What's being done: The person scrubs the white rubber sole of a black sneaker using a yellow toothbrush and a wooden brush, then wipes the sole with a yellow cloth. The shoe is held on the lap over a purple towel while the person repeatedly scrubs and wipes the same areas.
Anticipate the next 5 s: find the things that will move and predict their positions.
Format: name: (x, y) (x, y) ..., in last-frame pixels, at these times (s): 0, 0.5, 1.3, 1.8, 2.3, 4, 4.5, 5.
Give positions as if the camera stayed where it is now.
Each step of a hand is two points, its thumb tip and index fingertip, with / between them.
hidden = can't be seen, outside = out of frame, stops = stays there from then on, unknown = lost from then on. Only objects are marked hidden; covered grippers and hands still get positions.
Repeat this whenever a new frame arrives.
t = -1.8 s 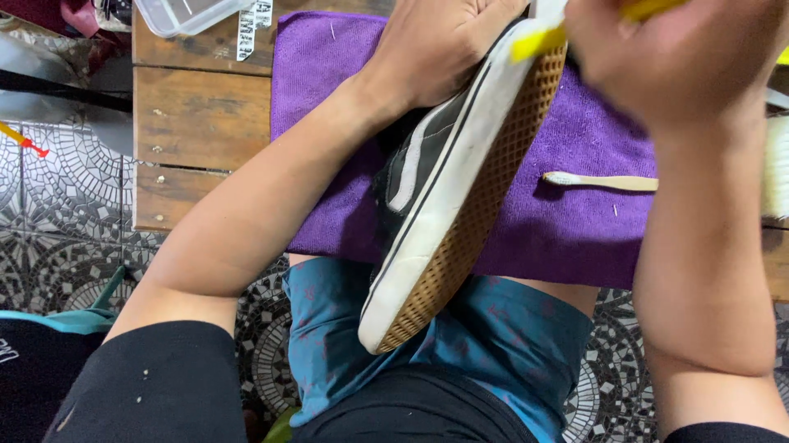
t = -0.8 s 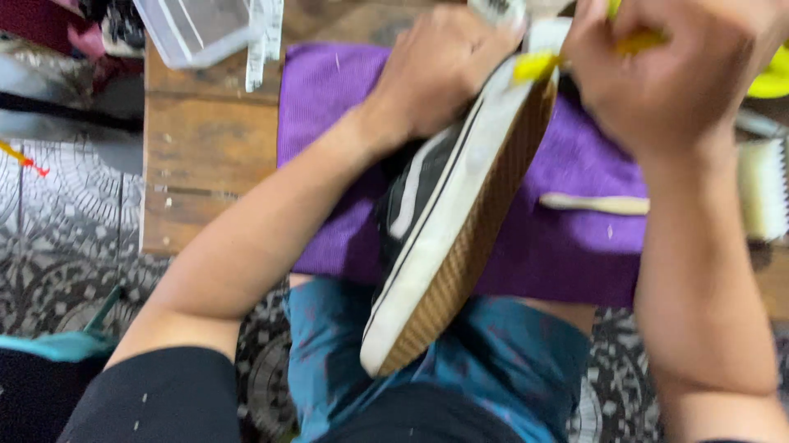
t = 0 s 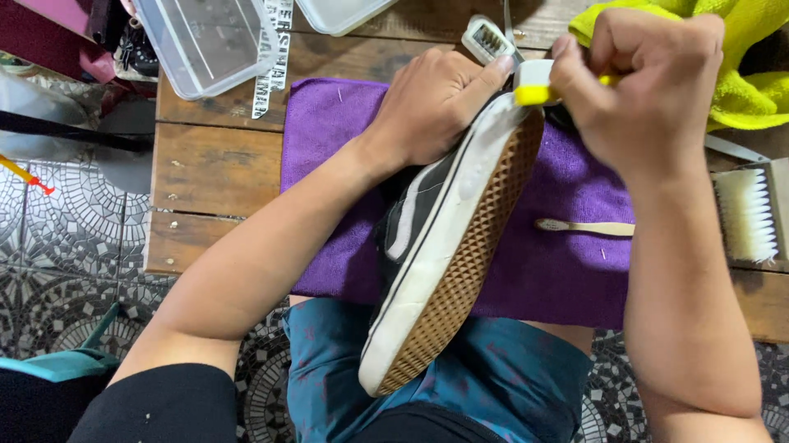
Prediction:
black sneaker with white sole: (450, 236) (454, 235) (440, 242) (433, 234) (421, 226) (440, 227) stops
yellow plastic brush: (604, 84) (616, 68) (546, 165) (461, 131) stops
wooden toothbrush: (599, 228) (599, 228) (599, 228) (626, 221) hidden hidden hidden (599, 167)
left hand: (512, 60)/(449, 104) (510, 58)/(446, 102) (467, 48)/(427, 103) (458, 36)/(428, 85) (468, 37)/(406, 92) (468, 54)/(444, 88) (464, 51)/(430, 89) (465, 59)/(433, 93)
right hand: (564, 32)/(620, 88) (593, 19)/(643, 79) (592, 174)/(581, 141) (629, 234)/(634, 219) outside unknown

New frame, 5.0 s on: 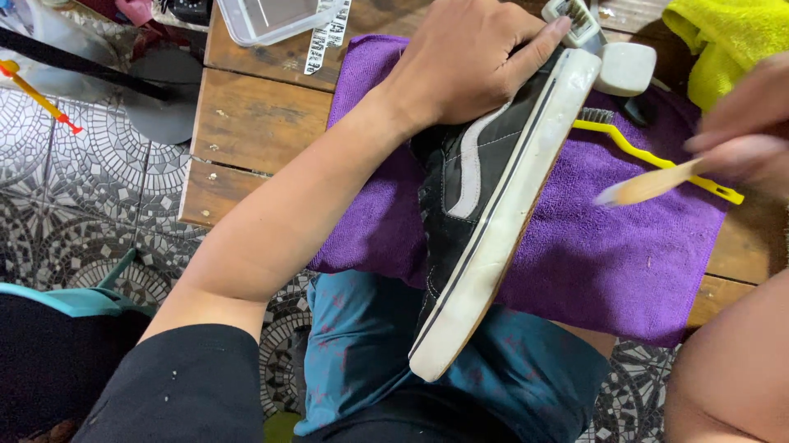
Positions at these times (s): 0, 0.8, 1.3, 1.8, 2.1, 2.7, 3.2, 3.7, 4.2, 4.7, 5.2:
yellow plastic brush: (653, 160) (653, 160) (653, 160) (653, 160) (653, 160) (653, 160) (653, 160) (653, 160) (653, 160) (640, 150) (672, 127)
wooden toothbrush: (684, 172) (578, 184) (570, 190) (565, 209) (560, 211) (562, 211) (553, 212) (653, 150) (630, 224) (608, 222) (608, 222)
left hand: (571, 31)/(515, 68) (573, 27)/(540, 63) (573, 24)/(531, 65) (572, 26)/(536, 62) (571, 27)/(531, 66) (572, 28)/(531, 66) (574, 26)/(535, 66) (575, 26)/(528, 68) (575, 23)/(537, 63) (552, 8)/(482, 57) (552, 13)/(491, 61)
right hand: (682, 183)/(664, 163) (532, 213)/(567, 192) (537, 206)/(571, 195) (529, 230)/(566, 216) (524, 234)/(564, 222) (527, 227)/(563, 211) (521, 234)/(570, 207) (607, 173)/(653, 157) (634, 217)/(636, 212) (633, 155)/(653, 141) (694, 98)/(677, 132)

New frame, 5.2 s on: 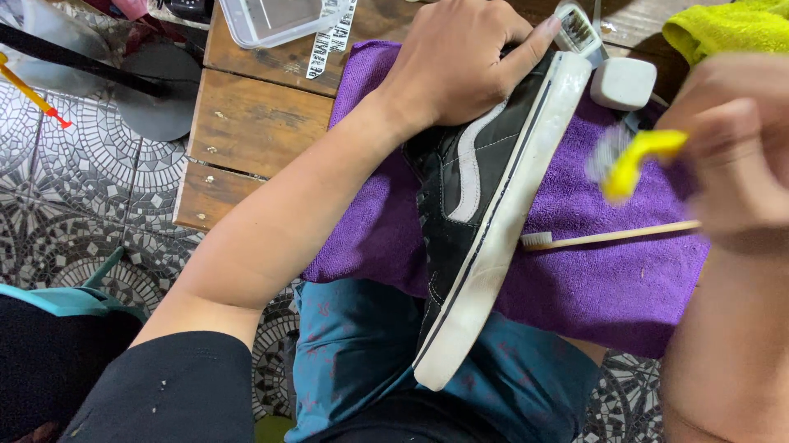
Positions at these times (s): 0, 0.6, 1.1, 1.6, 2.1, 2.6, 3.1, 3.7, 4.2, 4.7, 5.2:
yellow plastic brush: (672, 143) (578, 121) (590, 104) (588, 97) (630, 107) (614, 136) (607, 122) (637, 115) (616, 134) hidden (610, 110)
left hand: (560, 28)/(496, 72) (567, 30)/(510, 77) (567, 31)/(516, 72) (573, 37)/(533, 67) (582, 35)/(534, 73) (581, 34)/(535, 72) (581, 38)/(535, 70) (584, 38)/(536, 73) (579, 35)/(530, 76) stops
right hand: (695, 116)/(676, 148) (565, 122)/(617, 186) (548, 116)/(583, 170) (549, 111)/(597, 167) (555, 107)/(614, 162) (557, 111)/(607, 164) (556, 103)/(603, 160) (599, 72)/(654, 140) (524, 155)/(585, 187) (552, 113)/(599, 165) (540, 119)/(590, 171)

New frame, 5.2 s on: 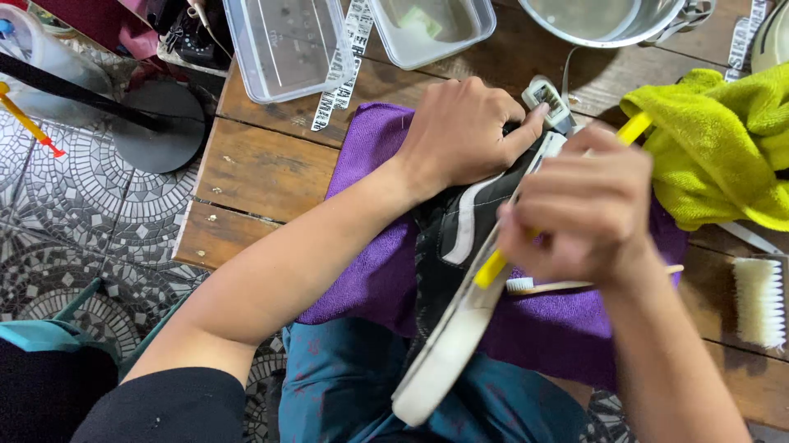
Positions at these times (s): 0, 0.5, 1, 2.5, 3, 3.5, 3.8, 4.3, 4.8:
yellow plastic brush: (545, 219) (548, 224) (570, 190) (533, 266) (557, 234) (562, 213) (573, 214) (540, 251) (548, 226)
right hand: (515, 182)/(559, 227) (525, 177)/(565, 225) (529, 165)/(575, 210) (493, 226)/(545, 272) (502, 206)/(552, 252) (508, 198)/(556, 247) (523, 187)/(571, 239) (499, 218)/(547, 261) (524, 188)/(561, 239)

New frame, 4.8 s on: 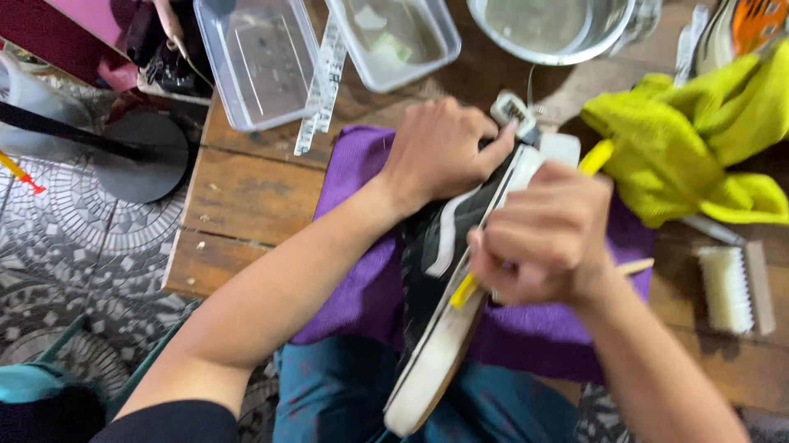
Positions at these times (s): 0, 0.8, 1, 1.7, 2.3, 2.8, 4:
yellow plastic brush: (520, 236) (545, 214) (541, 195) (517, 243) (524, 234) (511, 256) (527, 237)
right hand: (497, 203)/(533, 248) (513, 192)/(547, 240) (505, 178)/(545, 223) (480, 210)/(524, 251) (476, 210)/(527, 252) (473, 225)/(513, 262) (493, 203)/(530, 243)

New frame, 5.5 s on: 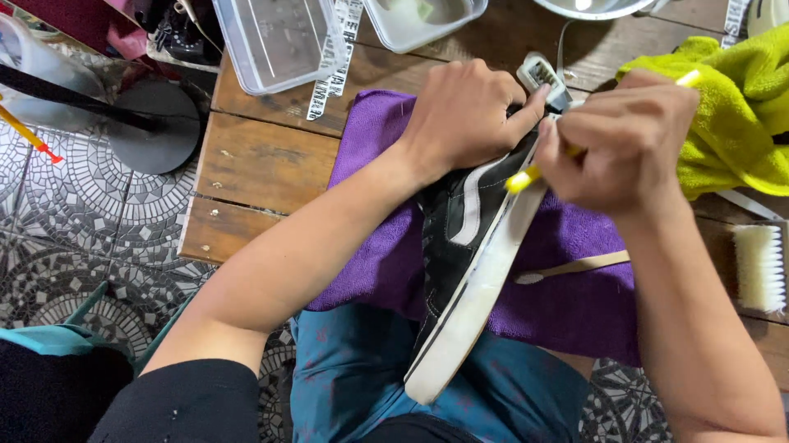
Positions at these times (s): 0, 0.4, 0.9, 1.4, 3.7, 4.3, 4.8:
yellow plastic brush: (579, 148) (532, 236) (608, 153) (656, 146) (635, 235) stops
yellow cloth: (725, 116) (725, 116) (725, 116) (725, 116) (772, 144) outside (767, 170)
left hand: (549, 96)/(510, 124) (548, 95)/(507, 126) (549, 97)/(503, 127) (549, 95)/(502, 131) (537, 90)/(486, 129) (536, 91)/(496, 127) (533, 91)/(488, 129)
right hand: (545, 135)/(581, 182) (506, 197)/(544, 241) (582, 136)/(611, 184) (634, 103)/(669, 168) (762, 215)/(761, 108) (632, 162)/(661, 123) (783, 108)/(786, 105)

